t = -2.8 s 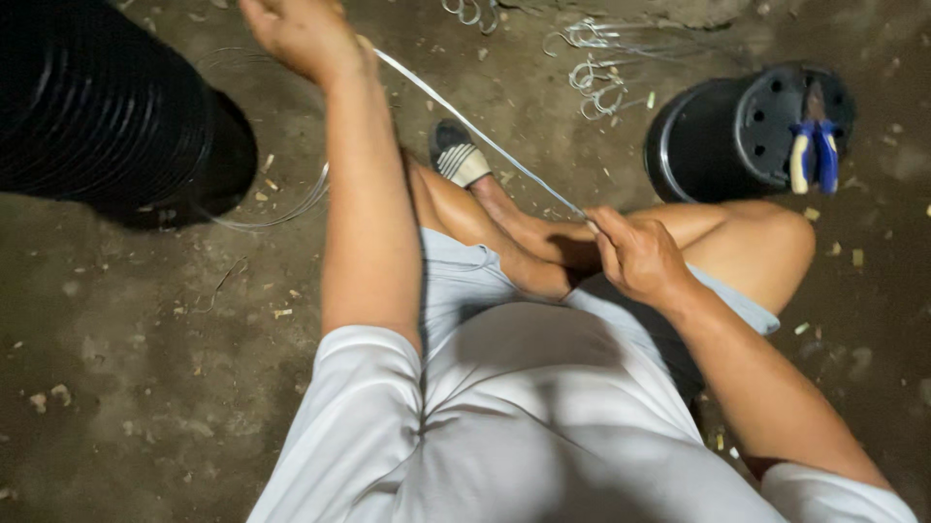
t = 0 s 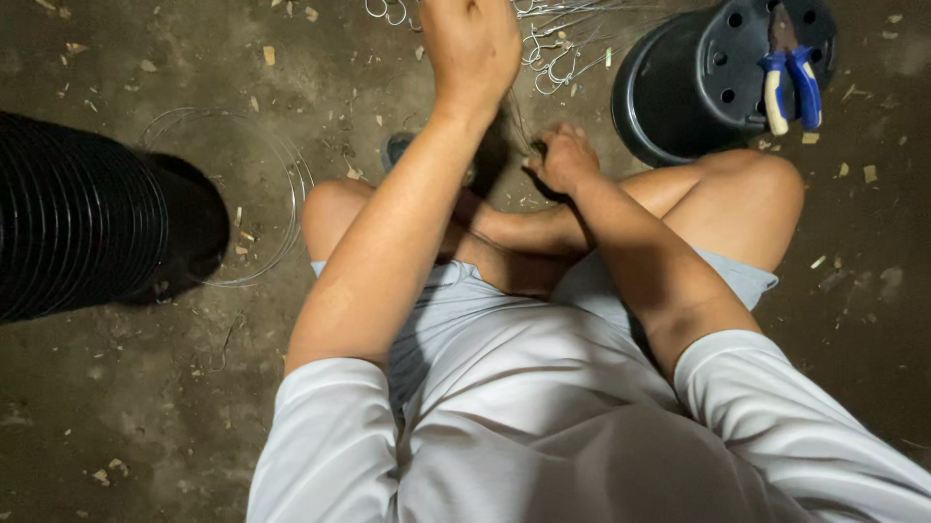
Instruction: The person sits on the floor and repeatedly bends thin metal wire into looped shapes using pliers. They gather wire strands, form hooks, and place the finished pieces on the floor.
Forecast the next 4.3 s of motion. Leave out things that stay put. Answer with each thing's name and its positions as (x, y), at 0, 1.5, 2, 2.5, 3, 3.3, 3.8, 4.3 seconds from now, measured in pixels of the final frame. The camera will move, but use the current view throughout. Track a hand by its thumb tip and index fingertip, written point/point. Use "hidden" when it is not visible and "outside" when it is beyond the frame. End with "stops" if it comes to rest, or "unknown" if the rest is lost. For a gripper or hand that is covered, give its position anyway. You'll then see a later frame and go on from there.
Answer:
bundle of straight thin wires: (516, 116) (474, 100) (377, 125) (369, 113) (397, 108) (410, 114) stops
curved metal wire hook: hidden hidden hidden hidden hidden hidden (550, 90) (535, 74)
right hand: (527, 159)/(534, 140) (522, 146)/(529, 152) (532, 163)/(529, 159) (498, 143)/(502, 142) (520, 147)/(515, 137) (564, 126)/(565, 121) (556, 88)/(556, 82) (549, 74)/(542, 61)

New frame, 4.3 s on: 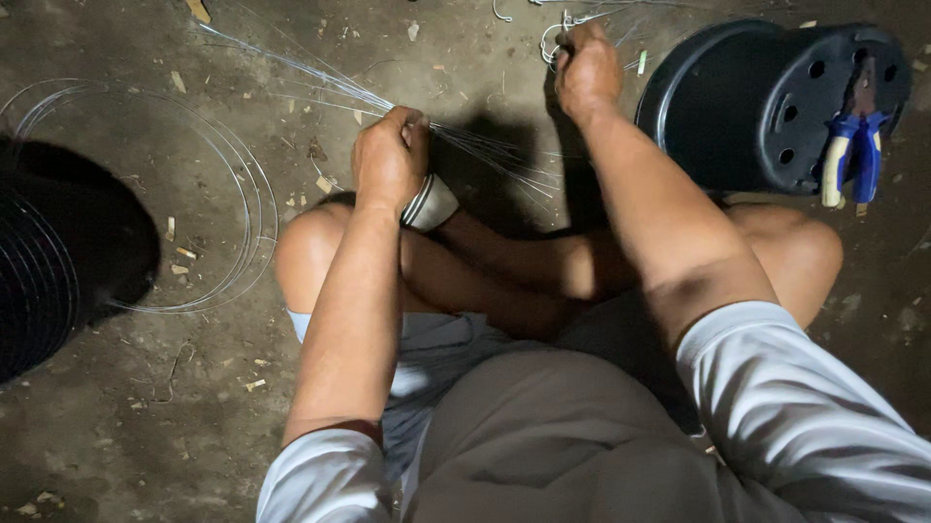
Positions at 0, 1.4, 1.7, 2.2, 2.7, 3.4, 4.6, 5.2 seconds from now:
curved metal wire hook: (554, 52) hidden hidden hidden hidden (891, 371) (885, 445) (869, 449)
few long thin wire strands: hidden hidden hidden hidden hidden hidden outside (740, 446)
left hand: (422, 122)/(418, 117) (297, 150)/(309, 156) outside/(46, 276) (76, 298)/(34, 220) (170, 334)/(218, 322) (918, 411)/(841, 353) (685, 424)/(841, 416) (768, 511)/(786, 443)
right hand: (572, 56)/(565, 37) (634, 91)/(619, 103) (549, 184)/(552, 175) (546, 183)/(535, 175) (601, 195)/(612, 187) (884, 355)/(881, 348) outside outside/(922, 411)

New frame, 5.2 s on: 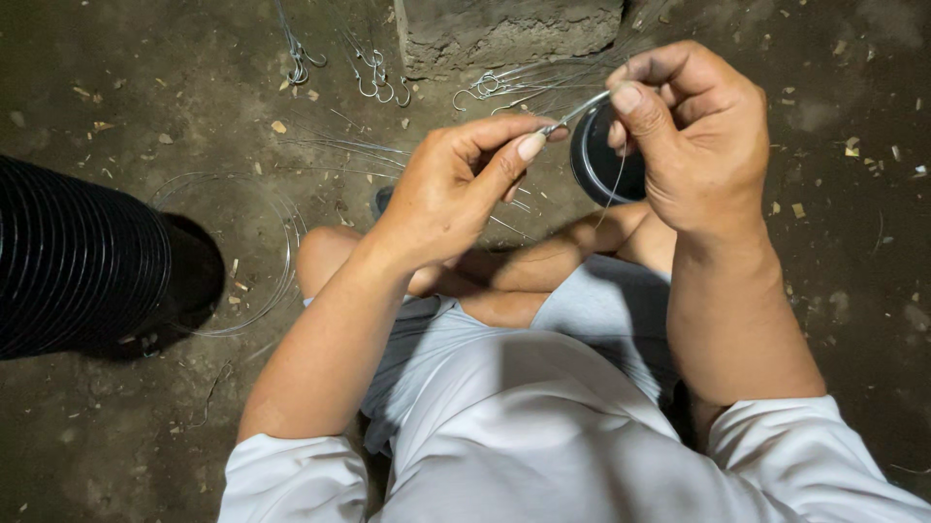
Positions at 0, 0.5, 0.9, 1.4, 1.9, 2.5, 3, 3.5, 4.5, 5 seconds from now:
curved metal wire hook: (588, 106) (586, 69) (591, 89) (586, 101) (574, 93) (540, 84) (558, 82) (587, 59) hidden hidden
few long thin wire strands: (535, 142) (524, 142) (535, 145) (531, 146) (530, 137) (509, 127) (516, 125) (539, 83) (556, 107) (555, 142)
left hand: (537, 143)/(561, 134) (525, 127)/(551, 126) (523, 139)/(538, 116) (521, 144)/(533, 122) (517, 135)/(527, 108) (498, 121)/(503, 102) (509, 118)/(514, 99) (528, 85)/(537, 65) (547, 113)/(574, 122) (532, 172)/(543, 185)
right hand: (621, 87)/(622, 93) (553, 155)/(570, 153) (547, 152)/(558, 150) (544, 154)/(554, 153) (548, 151)/(560, 122) (529, 153)/(517, 130) (535, 122)/(542, 113) (566, 69)/(556, 48) unknown

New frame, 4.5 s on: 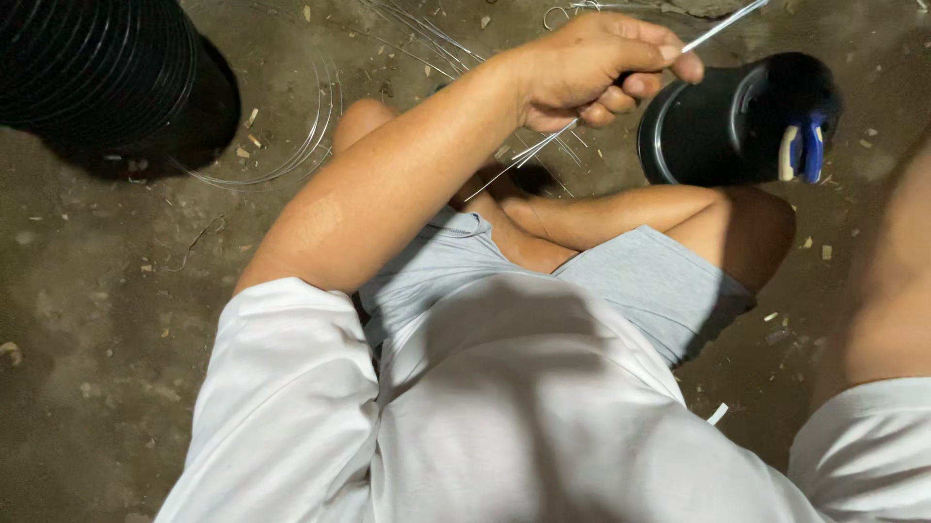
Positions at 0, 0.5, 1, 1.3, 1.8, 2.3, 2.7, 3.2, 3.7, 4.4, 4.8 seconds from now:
few long thin wire strands: (684, 51) (658, 95) (637, 104) (596, 106) (532, 155) (528, 159) (532, 167) (532, 167) (560, 88) (605, 157) (588, 156)
left hand: (673, 55)/(694, 77) (621, 120)/(624, 140) (608, 124)/(615, 146) (583, 115)/(597, 131) (542, 76)/(533, 91) (534, 73)/(543, 82) (537, 80)/(556, 87) (540, 81)/(559, 88) (547, 113)/(559, 130) (499, 201)/(509, 192) (457, 206)/(478, 191)

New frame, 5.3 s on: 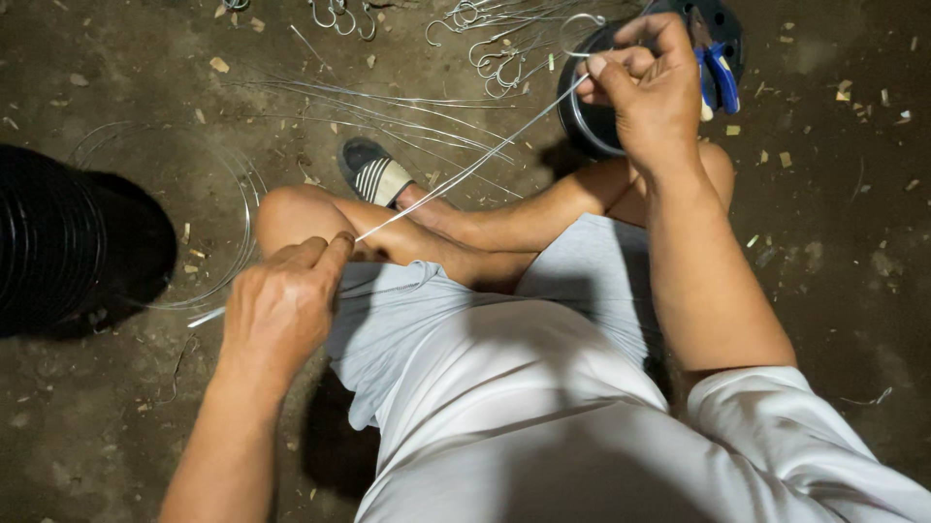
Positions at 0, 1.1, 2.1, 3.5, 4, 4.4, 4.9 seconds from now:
curved metal wire hook: (582, 32) (619, 65) (630, 75) (630, 104) (624, 123) (597, 142) (590, 151)
few long thin wire strands: (429, 196) (412, 232) (434, 223) (410, 202) (406, 216) (450, 220) (454, 234)
left hand: (322, 273)/(340, 245) (317, 297)/(340, 258) (341, 297)/(357, 272) (284, 278)/(298, 254) (298, 267)/(302, 253) (415, 261)/(398, 199) (540, 175)/(522, 167)
right hand: (594, 60)/(617, 38) (599, 84)/(625, 33) (610, 75)/(613, 56) (600, 106)/(597, 99) (585, 129)/(588, 123) (556, 148)/(558, 143) (552, 156)/(552, 152)

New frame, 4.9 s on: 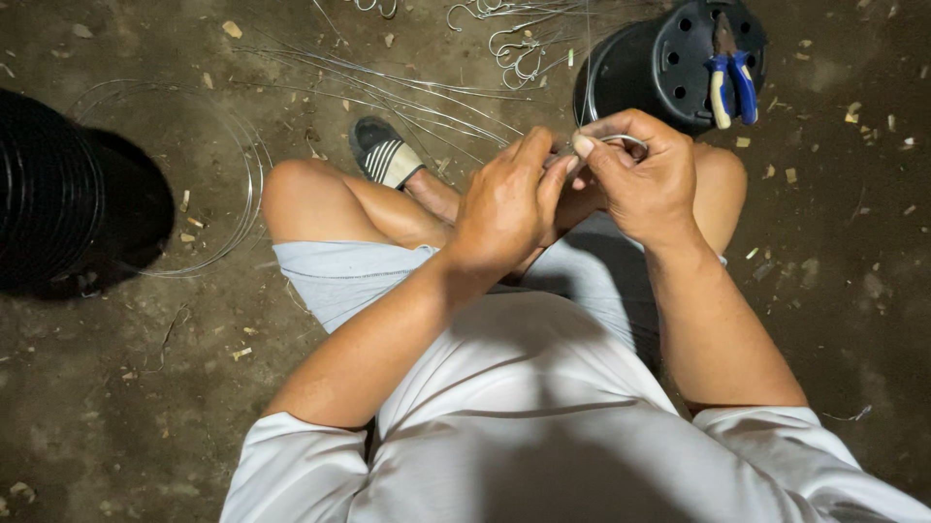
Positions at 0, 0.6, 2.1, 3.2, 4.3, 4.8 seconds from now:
curved metal wire hook: (620, 139) (616, 155) (566, 121) (546, 119) (534, 183) (536, 197)
few long thin wire strands: (473, 212) (448, 212) (504, 167) (483, 156) (384, 214) (399, 232)
left hand: (569, 159)/(551, 149) (550, 183)/(537, 182) (512, 175)/(523, 175) (486, 159)/(487, 153) (485, 205)/(491, 176) (501, 219)/(507, 201)
right hand: (581, 141)/(581, 138) (587, 155)/(584, 175) (602, 148)/(550, 127) (510, 170)/(512, 163) (535, 171)/(527, 160) (529, 176)/(517, 163)

